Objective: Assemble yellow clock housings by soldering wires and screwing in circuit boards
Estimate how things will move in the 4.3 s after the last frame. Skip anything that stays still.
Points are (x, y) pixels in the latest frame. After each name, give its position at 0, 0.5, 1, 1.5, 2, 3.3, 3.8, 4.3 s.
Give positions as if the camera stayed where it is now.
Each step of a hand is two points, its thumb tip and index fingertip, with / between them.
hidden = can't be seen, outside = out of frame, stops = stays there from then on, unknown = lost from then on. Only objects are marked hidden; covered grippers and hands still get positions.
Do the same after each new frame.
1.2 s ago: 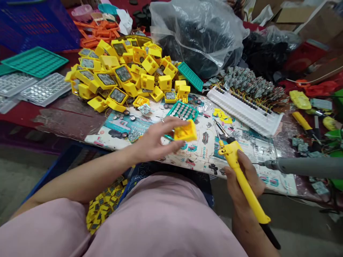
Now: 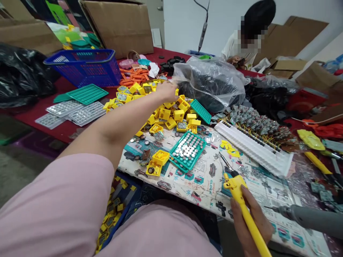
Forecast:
yellow soldering iron: (237, 191) (235, 189) (241, 201) (236, 191) (226, 190) stops
yellow housing with round speaker: (176, 91) (184, 84) (199, 131) (204, 185) (206, 191) stops
left hand: (178, 97)/(176, 90) (184, 77)/(185, 82) (199, 123)/(202, 128) (209, 179)/(210, 183) (201, 187)/(207, 176) (190, 181)/(196, 174) (191, 187)/(199, 180) (193, 194)/(202, 174)
right hand: (231, 196)/(240, 188) (229, 195)/(239, 185) (233, 209)/(240, 195) (209, 207)/(222, 189) (202, 202)/(215, 187) (202, 202)/(214, 187) (202, 202)/(215, 187) (203, 203)/(218, 187)

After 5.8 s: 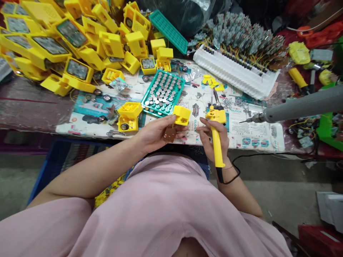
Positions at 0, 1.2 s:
yellow housing with round speaker: (182, 116) (184, 129)
left hand: (178, 115)/(183, 117) (178, 136)/(185, 113)

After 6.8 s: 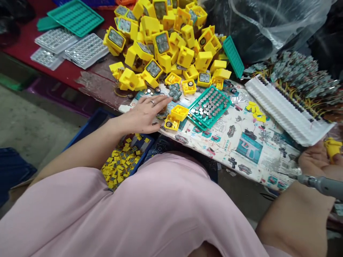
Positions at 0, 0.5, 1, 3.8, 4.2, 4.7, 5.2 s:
two-piece yellow housing with circuit board: (176, 118) (176, 117) (207, 152) hidden (223, 209) (263, 220) (269, 157)
yellow housing with wired circuit board: hidden hidden hidden hidden (194, 82) (220, 149) (214, 157)
left hand: (160, 124)/(172, 99) (162, 117)/(172, 109) (195, 143)/(212, 140) (183, 43)/(181, 46) (197, 41)/(193, 47) (226, 126)/(221, 125) (215, 150)/(214, 152)

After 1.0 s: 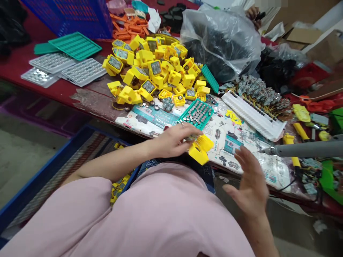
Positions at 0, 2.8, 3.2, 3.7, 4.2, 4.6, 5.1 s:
yellow soldering iron: (290, 142) (290, 142) (290, 142) (290, 142) (290, 142) (290, 142) (303, 165)
two-piece yellow housing with circuit board: (200, 149) hidden (222, 212) (255, 207) (249, 151) (252, 152) (255, 153)
yellow housing with wired circuit board: hidden hidden (183, 95) (210, 148) (207, 156) (212, 160) (214, 145)
left hand: (190, 142)/(204, 138) (172, 68)/(171, 70) (184, 68)/(181, 71) (213, 128)/(209, 128) (207, 150)/(206, 151) (215, 151)/(211, 153) (218, 137)/(211, 137)

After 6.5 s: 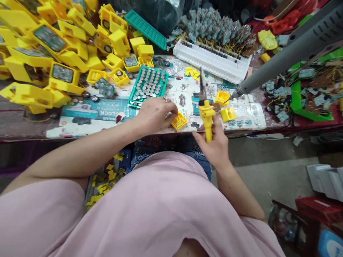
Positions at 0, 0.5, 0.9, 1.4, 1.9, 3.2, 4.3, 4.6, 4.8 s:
yellow soldering iron: (207, 116) (185, 107) (206, 106) (221, 129) (210, 123) hidden hidden (265, 98) (265, 98)
left hand: (174, 114)/(174, 114) (168, 119)/(169, 120) (168, 115)/(169, 116) (175, 114)/(174, 114) (175, 115)/(174, 115) (175, 116)/(175, 116) (175, 116)/(174, 117) (175, 115)/(173, 118) (180, 118)/(178, 110)
right hand: (195, 134)/(208, 115) (179, 125)/(183, 101) (210, 121)/(208, 100) (248, 143)/(232, 119) (242, 139)/(216, 123) unknown

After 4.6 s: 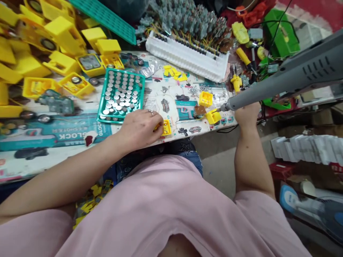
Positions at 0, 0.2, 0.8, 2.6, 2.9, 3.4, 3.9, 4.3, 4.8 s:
two-piece yellow housing with circuit board: (208, 109) (212, 109) (214, 106) (246, 223) hidden hidden hidden hidden hidden
yellow housing with wired circuit board: (166, 128) (163, 127) (171, 123) hidden hidden hidden hidden hidden hidden
left hand: (160, 124)/(158, 126) (166, 128)/(163, 117) (169, 131)/(171, 104) (228, 201)/(236, 192) (215, 175)/(214, 167) (208, 170)/(204, 162) (186, 175)/(189, 167) (133, 174)/(141, 163) (53, 160)/(69, 153)
right hand: (235, 102)/(229, 101) (215, 119)/(219, 108) (202, 114)/(201, 99) (241, 190)/(233, 182) unknown

